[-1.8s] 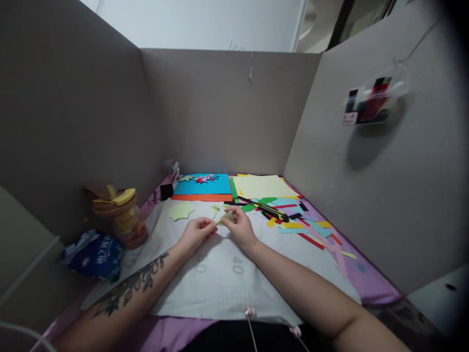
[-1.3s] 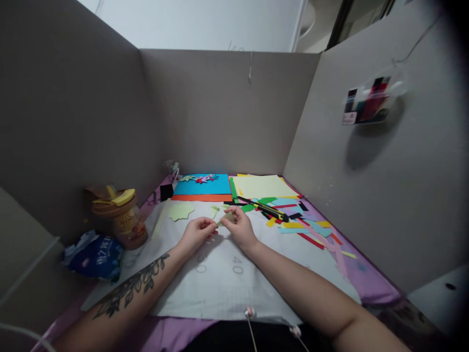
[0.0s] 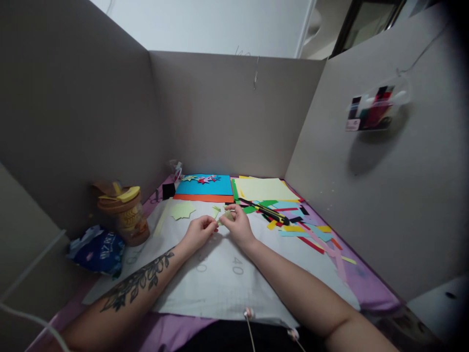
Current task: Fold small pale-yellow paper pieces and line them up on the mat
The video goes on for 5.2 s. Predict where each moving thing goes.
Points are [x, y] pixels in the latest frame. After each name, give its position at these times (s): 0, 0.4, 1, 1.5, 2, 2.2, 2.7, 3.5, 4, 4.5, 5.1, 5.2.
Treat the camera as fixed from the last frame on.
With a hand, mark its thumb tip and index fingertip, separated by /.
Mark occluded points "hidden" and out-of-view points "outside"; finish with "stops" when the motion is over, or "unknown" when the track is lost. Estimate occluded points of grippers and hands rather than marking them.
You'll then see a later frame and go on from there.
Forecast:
small folded pale-yellow paper piece: [223, 218] [223, 221] [220, 216] [219, 219] [219, 220] [217, 220] [219, 223] [219, 226] [218, 228] [218, 221] [219, 229] [218, 228]
left hand: [218, 223]/[217, 227] [216, 225]/[216, 230] [213, 220]/[213, 225] [218, 226]/[215, 232] [219, 228]/[216, 232] [219, 226]/[215, 229] [216, 224]/[216, 225] [216, 226]/[215, 224] [219, 231]/[213, 223] [213, 219]/[206, 217] [216, 227]/[218, 230] [215, 224]/[216, 228]
right hand: [222, 218]/[226, 210] [225, 216]/[231, 206] [226, 216]/[230, 205] [226, 220]/[228, 210] [222, 223]/[223, 214] [221, 224]/[222, 217] [222, 225]/[223, 223] [227, 228]/[224, 229] [222, 227]/[222, 230] [228, 222]/[227, 226] [221, 228]/[221, 232] [223, 226]/[222, 230]

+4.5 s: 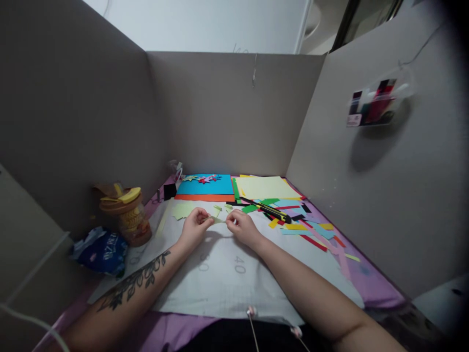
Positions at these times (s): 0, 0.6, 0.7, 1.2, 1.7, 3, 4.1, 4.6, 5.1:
small folded pale-yellow paper piece: [219, 220] [220, 228] [219, 227] [221, 219] [221, 224] [220, 223] [223, 229] [226, 232] [222, 226]
left hand: [214, 219]/[207, 217] [218, 227]/[219, 229] [216, 224]/[217, 227] [213, 219]/[215, 222] [216, 223]/[218, 219] [218, 224]/[214, 223] [221, 228]/[224, 229] [224, 229]/[224, 234] [220, 224]/[220, 228]

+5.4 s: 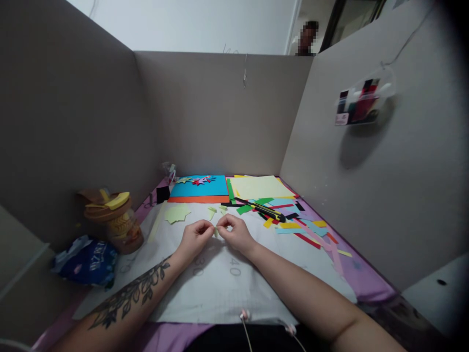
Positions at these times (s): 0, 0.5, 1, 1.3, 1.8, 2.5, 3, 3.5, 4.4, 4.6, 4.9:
small folded pale-yellow paper piece: [215, 231] [216, 229] [216, 234] [212, 225] [216, 235] [217, 236] [210, 219] [201, 211] stops
pale-yellow paper square: [177, 213] [177, 213] [177, 213] [177, 213] [177, 213] [177, 213] [181, 212] [178, 212] [216, 219] stops
left hand: [213, 228]/[213, 232] [215, 234]/[215, 225] [214, 228]/[213, 234] [205, 221]/[205, 227] [212, 229]/[212, 231] [210, 229]/[211, 224] [180, 215]/[180, 216] [182, 221]/[179, 225] [208, 218]/[205, 215] [215, 224]/[211, 218] [211, 221]/[208, 214]
right hand: [221, 228]/[220, 229] [221, 227]/[222, 221] [220, 229]/[220, 224] [224, 222]/[228, 215] [219, 228]/[221, 222] [217, 228]/[217, 221] [217, 213]/[214, 212] [202, 212]/[200, 213] [222, 223]/[223, 206] [224, 224]/[223, 211] [225, 235]/[221, 214]

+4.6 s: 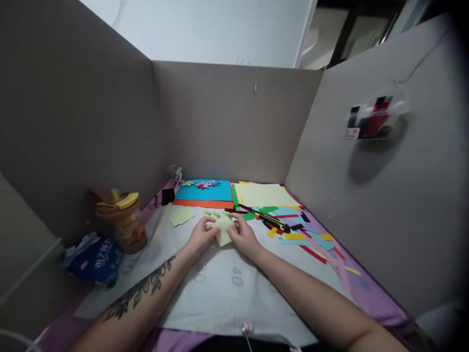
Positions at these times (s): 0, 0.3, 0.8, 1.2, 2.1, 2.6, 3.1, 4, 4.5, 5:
pale-yellow paper square: [224, 230] [223, 228] [225, 229] [225, 229] [221, 227] [221, 229] [223, 231] [225, 231] [225, 230] [235, 223]
left hand: [220, 231]/[215, 225] [215, 227]/[212, 220] [224, 230]/[223, 228] [230, 236]/[226, 228] [229, 232]/[225, 234] [230, 232]/[226, 233] [229, 232]/[226, 236] [230, 235]/[227, 240] [229, 235]/[225, 238] [225, 232]/[222, 225]
right hand: [228, 231]/[228, 218] [229, 243]/[226, 221] [232, 226]/[234, 228] [231, 227]/[236, 230] [228, 224]/[232, 226] [229, 227]/[234, 230] [230, 226]/[235, 231] [232, 226]/[237, 222] [230, 230]/[233, 224] [238, 223]/[243, 219]

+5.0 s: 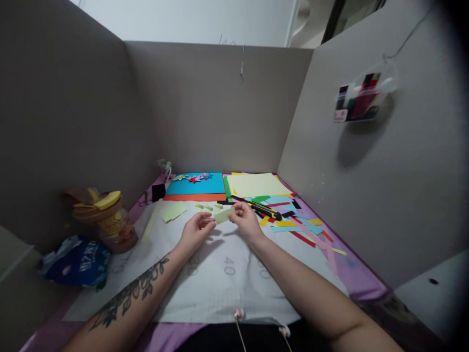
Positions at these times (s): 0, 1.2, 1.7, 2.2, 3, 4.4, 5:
pale-yellow paper square: [224, 215] [220, 225] [220, 227] [217, 231] [219, 232] [219, 235] [208, 215]
left hand: [216, 224]/[212, 217] [219, 226]/[217, 232] [219, 228]/[217, 234] [217, 228]/[217, 237] [217, 231]/[215, 237] [215, 225]/[213, 230] [200, 215]/[200, 218]
right hand: [228, 215]/[233, 209] [222, 222]/[225, 224] [222, 221]/[228, 220] [221, 222]/[225, 219] [219, 224]/[223, 220] [217, 226]/[219, 230] [227, 218]/[225, 215]

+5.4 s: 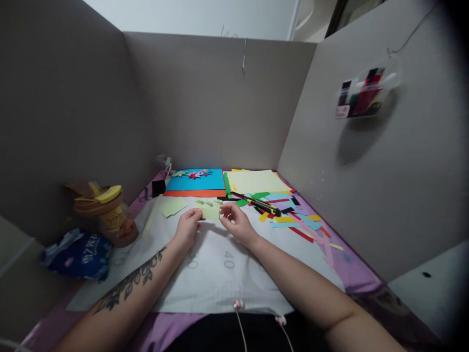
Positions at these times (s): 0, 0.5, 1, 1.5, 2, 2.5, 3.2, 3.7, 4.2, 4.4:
pale-yellow paper square: [210, 212] [221, 223] [211, 219] [217, 225] stops
left hand: [203, 212]/[203, 215] [214, 216]/[212, 212] [209, 223]/[206, 214] [208, 240]/[217, 239] [212, 243]/[220, 240] [212, 240]/[221, 237] [214, 243]/[217, 245] [214, 244]/[218, 244] [208, 233]/[214, 234] [211, 235]/[213, 237]
right hand: [223, 219]/[221, 210] [226, 216]/[222, 217] [223, 227]/[215, 228] [226, 229]/[223, 232] [224, 226]/[223, 227] [223, 225]/[223, 227] [222, 225]/[223, 227] [231, 221]/[227, 219] [229, 234]/[218, 236] [227, 238]/[217, 240]

